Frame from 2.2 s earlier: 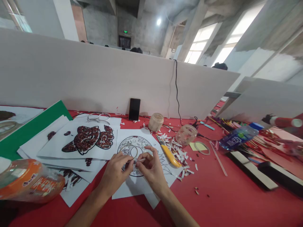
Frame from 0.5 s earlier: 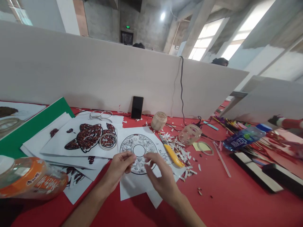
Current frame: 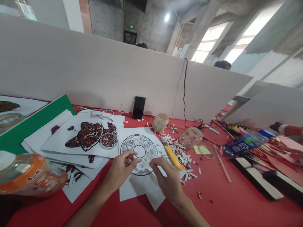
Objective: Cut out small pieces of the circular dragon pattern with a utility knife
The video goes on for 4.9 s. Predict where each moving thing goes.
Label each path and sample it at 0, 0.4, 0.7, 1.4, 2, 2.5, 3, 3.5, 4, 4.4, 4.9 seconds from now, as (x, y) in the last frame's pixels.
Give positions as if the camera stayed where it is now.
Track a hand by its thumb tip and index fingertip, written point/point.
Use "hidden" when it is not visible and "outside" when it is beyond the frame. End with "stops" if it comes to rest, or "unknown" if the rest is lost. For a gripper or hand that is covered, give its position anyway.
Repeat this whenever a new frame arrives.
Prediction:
yellow utility knife: (172, 156) (172, 156) (172, 156) (172, 156) (172, 156) (170, 152) (177, 154) (158, 184) (156, 186) (156, 185) (159, 181)
left hand: (139, 158)/(137, 158) (141, 175)/(140, 157) (139, 174)/(139, 156) (140, 173)/(142, 160) (141, 174)/(141, 161) (137, 173)/(138, 154) (141, 177)/(138, 153) stops
right hand: (153, 164)/(150, 165) (149, 160)/(144, 158) (146, 165)/(142, 163) (146, 168)/(142, 168) (145, 174)/(141, 169) (170, 153)/(170, 147) (183, 158)/(179, 151) (167, 191)/(155, 180) (168, 193)/(155, 184) (166, 192)/(154, 181) (164, 181)/(159, 179)

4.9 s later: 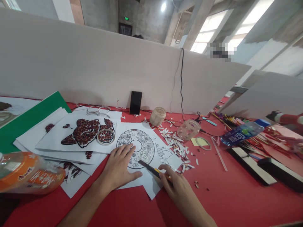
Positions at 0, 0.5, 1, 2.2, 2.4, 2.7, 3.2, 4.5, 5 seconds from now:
yellow utility knife: (156, 173) (153, 176) (161, 180) (161, 180) (161, 180) (155, 179) (160, 182) (170, 145) (165, 144)
left hand: (139, 171)/(136, 147) (135, 161)/(136, 147) (133, 162)/(136, 147) (135, 163)/(136, 146) (136, 165)/(136, 147) (138, 169)/(136, 147) (138, 172)/(136, 147) (140, 164)/(137, 144) (114, 141)/(115, 141)
right hand: (161, 172)/(157, 171) (167, 183)/(154, 174) (141, 162)/(140, 163) (174, 147)/(165, 144) (168, 166)/(162, 158) (163, 184)/(154, 176) (170, 188)/(159, 180) (171, 147)/(169, 143) (165, 145)/(165, 139)

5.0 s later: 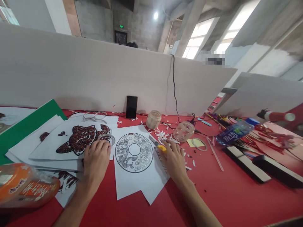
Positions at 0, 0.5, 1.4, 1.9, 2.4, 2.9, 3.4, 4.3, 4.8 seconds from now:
yellow utility knife: (161, 147) (166, 152) stops
thin roll of white tape: (105, 139) (134, 153) (133, 153) (134, 153) (133, 153) (133, 153) (127, 157) (129, 160) (111, 148)
left hand: (110, 146)/(111, 147) (135, 160)/(137, 156) (134, 163)/(137, 160) (133, 162)/(136, 159) (134, 163)/(136, 159) (133, 162)/(135, 160) (133, 162)/(132, 164) (131, 163)/(134, 169) (117, 149)/(116, 142)
right hand: (161, 148)/(161, 142) (137, 161)/(137, 147) (140, 161)/(138, 153) (140, 163)/(138, 162) (141, 163)/(141, 153) (142, 160)/(140, 154) (138, 164)/(138, 157) (136, 164)/(134, 166) (140, 163)/(136, 156)

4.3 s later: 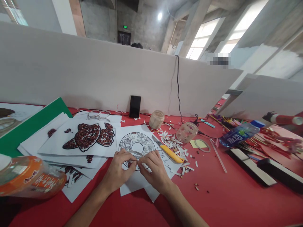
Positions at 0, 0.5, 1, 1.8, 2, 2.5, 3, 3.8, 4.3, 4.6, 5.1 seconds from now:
yellow utility knife: (169, 152) (169, 152) (169, 152) (169, 152) (169, 152) (169, 152) (169, 152) (169, 152) (164, 147) (166, 147) (162, 150)
thin roll of white tape: (133, 158) (115, 146) (120, 144) stops
left hand: (135, 161)/(137, 166) (121, 147)/(120, 140) (137, 155)/(138, 156) (136, 155)/(133, 159) (133, 154)/(133, 151) (135, 163)/(136, 150) (132, 164)/(137, 152) (132, 164)/(139, 155) (132, 165)/(136, 152) (138, 172)/(135, 152) (137, 170)/(135, 152)
right hand: (140, 162)/(138, 163) (144, 161)/(140, 154) (143, 163)/(138, 157) (144, 168)/(138, 167) (154, 156)/(152, 157) (143, 156)/(141, 156) (141, 163)/(137, 163) (139, 168)/(138, 165) (167, 148)/(166, 142) (168, 149)/(167, 144) (167, 153)/(163, 149)

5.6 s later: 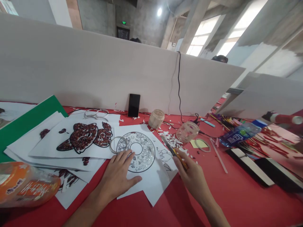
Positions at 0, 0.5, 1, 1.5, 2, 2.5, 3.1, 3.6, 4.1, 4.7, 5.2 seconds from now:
yellow utility knife: (176, 155) (154, 186) (154, 184) (156, 178) (153, 182) (185, 193) (185, 193) (156, 184) (171, 163) stops
thin roll of white tape: (118, 145) (118, 145) (118, 145) (118, 145) (118, 145) (118, 145) (118, 145) (118, 145) (118, 144) (136, 154) (135, 153)
left hand: (138, 175)/(134, 154) (140, 179)/(136, 154) (139, 179)/(136, 154) (139, 179)/(136, 154) (135, 168)/(136, 153) (133, 168)/(136, 153) (134, 168)/(135, 150) (129, 164)/(136, 153) (121, 155)/(126, 147) (136, 161)/(137, 161) (136, 162)/(138, 158)
right hand: (174, 157)/(172, 151) (163, 192)/(151, 182) (164, 191)/(149, 179) (162, 179)/(156, 176) (162, 185)/(152, 179) (141, 166)/(139, 167) (175, 147)/(165, 142) (163, 189)/(155, 181) (172, 167)/(169, 159) (143, 162)/(140, 149) (141, 161)/(140, 157)

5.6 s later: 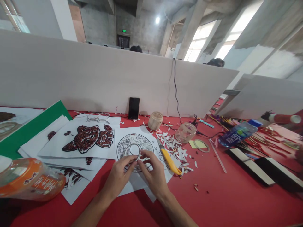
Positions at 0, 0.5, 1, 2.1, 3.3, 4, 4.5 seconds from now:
thin roll of white tape: (134, 153) (135, 153) (134, 153) (133, 158) (100, 142) stops
left hand: (136, 161)/(138, 158) (136, 162)/(139, 158) (133, 161)/(135, 159) (135, 162)/(137, 164) (136, 161)/(138, 160) (131, 157)/(131, 160) (130, 160)/(129, 164)
right hand: (141, 160)/(140, 154) (140, 160)/(140, 159) (147, 156)/(146, 157) (140, 163)/(138, 165) (140, 165)/(136, 164) (143, 158)/(143, 158) (143, 160)/(143, 164)

